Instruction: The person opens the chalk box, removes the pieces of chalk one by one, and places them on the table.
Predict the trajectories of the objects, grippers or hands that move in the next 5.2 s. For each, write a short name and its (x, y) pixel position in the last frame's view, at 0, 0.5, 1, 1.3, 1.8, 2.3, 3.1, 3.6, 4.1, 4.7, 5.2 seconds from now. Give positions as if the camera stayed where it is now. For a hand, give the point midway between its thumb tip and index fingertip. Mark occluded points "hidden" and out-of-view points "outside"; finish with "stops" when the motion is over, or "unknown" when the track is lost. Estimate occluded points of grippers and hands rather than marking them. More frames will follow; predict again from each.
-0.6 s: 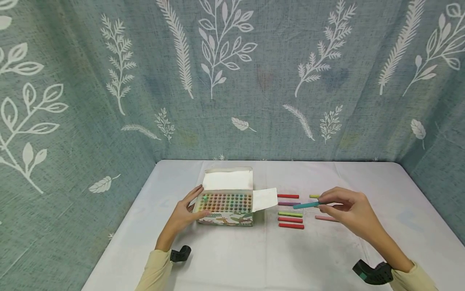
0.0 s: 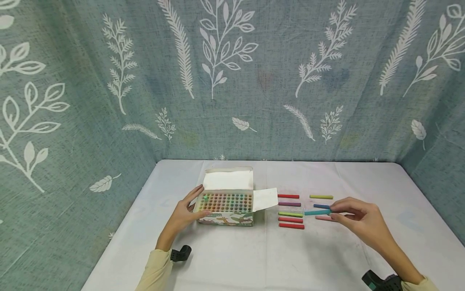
teal chalk stick: (318, 213) (327, 218) (330, 224) (328, 227) stops
right hand: (320, 211) (328, 217) (330, 222) (329, 226) (326, 223) (309, 211) (268, 195) (240, 192) (217, 194) (199, 196) (196, 200)

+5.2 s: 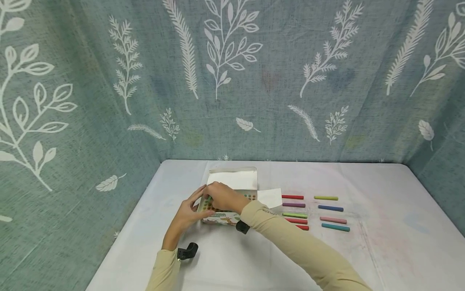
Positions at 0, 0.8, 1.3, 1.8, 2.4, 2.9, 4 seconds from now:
mint green chalk stick: (209, 196) (208, 193) (213, 194) (228, 191) (246, 188) (263, 189) (314, 207)
right hand: (200, 199) (198, 195) (205, 188) (222, 186) (241, 186) (259, 188) (314, 206)

